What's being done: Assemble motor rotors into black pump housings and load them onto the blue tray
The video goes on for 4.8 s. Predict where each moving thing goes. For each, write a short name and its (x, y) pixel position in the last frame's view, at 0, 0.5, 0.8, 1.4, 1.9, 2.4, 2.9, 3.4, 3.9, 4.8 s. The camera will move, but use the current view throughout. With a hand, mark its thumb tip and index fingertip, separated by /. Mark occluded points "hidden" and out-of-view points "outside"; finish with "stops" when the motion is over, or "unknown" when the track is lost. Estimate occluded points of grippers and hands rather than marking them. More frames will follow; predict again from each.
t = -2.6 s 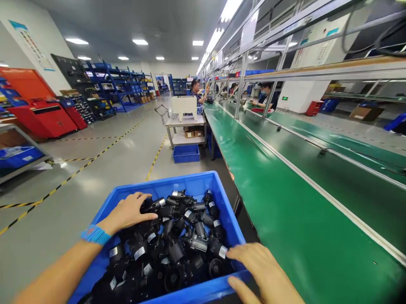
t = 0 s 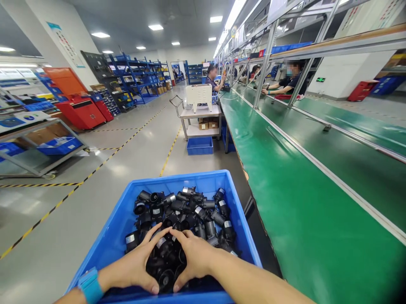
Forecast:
bunch of black pump housings: (166, 260) (167, 252) (177, 236) (244, 207) outside outside stops
bunch of black pump housings: hidden hidden hidden hidden hidden hidden (197, 261) (195, 263) (198, 243) outside
left hand: (158, 294)/(170, 227) (160, 282)/(169, 225) (178, 248)/(181, 221) (254, 234)/(253, 190) outside (236, 226)/(233, 201) (180, 280)/(198, 239) (188, 272)/(201, 234) (201, 253)/(204, 216) outside
right hand: (177, 302)/(171, 228) (177, 295)/(173, 230) (175, 281)/(180, 216) (252, 247)/(261, 191) outside outside (216, 288)/(200, 232) (213, 289)/(194, 239) (201, 265)/(193, 220) outside

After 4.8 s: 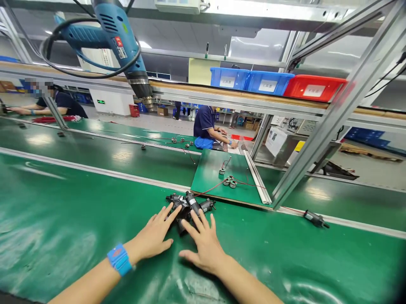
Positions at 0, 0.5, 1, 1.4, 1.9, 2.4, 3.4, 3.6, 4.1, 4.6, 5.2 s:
black pump housing: hidden (208, 230) (219, 228) (227, 225) (230, 225) (234, 220) (240, 235) stops
black pump housing: hidden (206, 206) (206, 206) (206, 206) (206, 206) (206, 206) (206, 206) (208, 203) (218, 229) (222, 235) (222, 234)
motor rotor with red wire: (233, 184) (233, 184) (233, 183) (237, 194) (232, 233) (227, 235) hidden hidden hidden hidden hidden
motor rotor with red wire: (226, 182) (226, 182) (226, 182) (226, 182) (226, 182) (226, 182) (226, 182) (226, 182) (226, 190) (228, 222) (225, 224)
left hand: (169, 236)/(180, 207) (198, 239)/(206, 231) unknown
right hand: (184, 255)/(184, 220) (244, 198)/(243, 194) (236, 185)/(232, 179) (241, 195)/(236, 190) (234, 245)/(230, 229) (227, 252)/(225, 229) (239, 241)/(238, 242) (235, 195)/(234, 193) (225, 195)/(227, 187) (227, 234)/(225, 218) (223, 236)/(221, 220)

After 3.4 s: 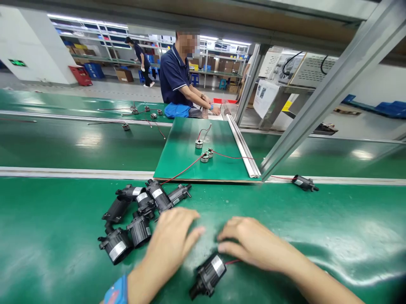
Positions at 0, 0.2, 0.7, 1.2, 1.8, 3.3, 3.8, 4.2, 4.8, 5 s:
black pump housing: (180, 194) (182, 190) (195, 223) (199, 231) (197, 233) (221, 272) stops
black pump housing: (160, 197) (160, 197) (160, 197) (160, 197) (160, 197) hidden (192, 220) (196, 221) (199, 227) (198, 228)
motor rotor with red wire: (205, 158) (205, 158) (203, 170) (203, 224) (199, 226) hidden hidden hidden hidden hidden
motor rotor with red wire: (209, 154) (209, 154) (209, 154) (209, 154) (209, 154) (209, 154) (209, 152) (206, 183) (200, 222) (200, 225)
left hand: (201, 228)/(198, 219) (182, 196)/(177, 189) (198, 229)/(197, 213) (200, 234)/(192, 201) (197, 236)/(193, 213) (174, 210)/(191, 201) (182, 222)/(189, 212) (199, 226)/(198, 209) (202, 231)/(193, 207) (200, 231)/(198, 221)
right hand: (220, 243)/(220, 240) (215, 176)/(213, 174) (201, 177)/(204, 166) (200, 245)/(198, 217) (196, 246)/(194, 219) (256, 207)/(254, 220) (213, 154)/(208, 145) (208, 188)/(207, 175) (198, 239)/(199, 214) (198, 238)/(195, 215)

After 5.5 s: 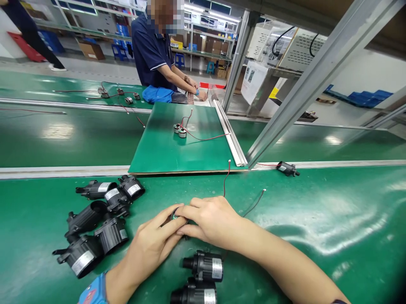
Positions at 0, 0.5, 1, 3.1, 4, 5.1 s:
black pump housing: (178, 221) (197, 209) (211, 245) hidden (272, 195) (272, 195)
black pump housing: hidden hidden hidden hidden (106, 250) (194, 262)
black pump housing with red wire: (287, 169) (287, 169) (286, 171) (300, 185) stops
motor rotor with red wire: (182, 133) (182, 133) (182, 133) (182, 133) (179, 153) (202, 255)
left hand: (179, 230)/(186, 220) (202, 217)/(208, 208) (216, 237)/(215, 229) (146, 181)/(138, 165) (173, 239)/(171, 210) (198, 267)/(199, 237)
right hand: (177, 232)/(179, 216) (217, 214)/(219, 211) (285, 172)/(281, 160) unknown

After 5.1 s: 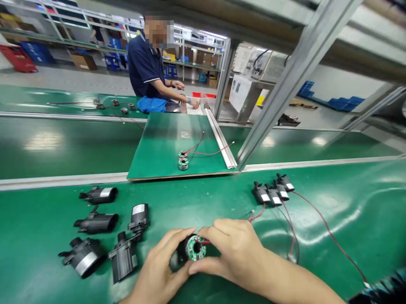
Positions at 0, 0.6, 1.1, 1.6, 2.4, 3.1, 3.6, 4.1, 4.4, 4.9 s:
black pump housing: (139, 218) (139, 218) (139, 218) (139, 218) (142, 220) (172, 225) (178, 233) (174, 231) (172, 234) (181, 214)
motor rotor with red wire: (196, 247) (193, 243) (188, 240) hidden hidden hidden hidden hidden hidden hidden
motor rotor with red wire: (183, 164) (183, 164) (183, 164) (183, 164) (183, 164) (181, 209) (179, 230) (172, 230) (169, 235) hidden
left hand: (193, 261)/(193, 233) (192, 260)/(183, 228) (184, 260)/(195, 248) (183, 260)/(189, 255) (148, 219)/(141, 209) (181, 231)/(178, 210) (177, 238)/(173, 221) (177, 241)/(186, 231) (171, 239)/(181, 235) (118, 238)/(111, 246)
right hand: (189, 282)/(200, 241) (182, 284)/(201, 239) (186, 270)/(188, 243) (201, 258)/(186, 242) (189, 183)/(183, 174) (185, 223)/(183, 202) (170, 254)/(188, 227) (172, 250)/(174, 229) (170, 246)/(172, 229) (192, 211)/(196, 214)

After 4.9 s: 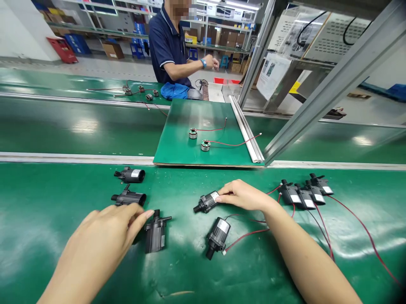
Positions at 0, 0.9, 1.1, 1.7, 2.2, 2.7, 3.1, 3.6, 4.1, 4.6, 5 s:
black pump housing: (208, 202) (206, 219) (206, 219) hidden hidden (204, 203) (204, 203) (204, 203) hidden hidden hidden
black pump housing: (155, 233) (178, 211) (181, 211) (184, 212) (183, 201) (201, 222) stops
black pump housing: (130, 198) (130, 198) (130, 198) (130, 198) (130, 198) (134, 200) (165, 198) (179, 201) (182, 204) (181, 201) (177, 199)
motor rotor with red wire: (206, 145) (202, 159) (191, 194) (189, 210) hidden hidden hidden hidden hidden hidden hidden
motor rotor with red wire: (193, 133) (193, 133) (193, 133) (193, 133) (193, 133) (193, 133) (191, 134) (191, 157) (183, 200) hidden hidden
left hand: (150, 215)/(143, 219) (187, 214)/(185, 200) (190, 216)/(187, 203) (192, 217)/(188, 206) (189, 210)/(196, 202) (140, 200)/(129, 190) (159, 205)/(159, 204) (181, 206)/(174, 185) (182, 209)/(175, 187) (181, 209)/(186, 202) (177, 204)/(184, 194)
right hand: (216, 200)/(218, 203) (202, 164)/(202, 154) (190, 209)/(194, 184) (184, 228)/(187, 202) (186, 212)/(186, 199) (207, 192)/(208, 191) (194, 140)/(189, 128) (188, 162)/(190, 151) (180, 212)/(182, 192) (176, 215)/(177, 196) (174, 205)/(174, 192)

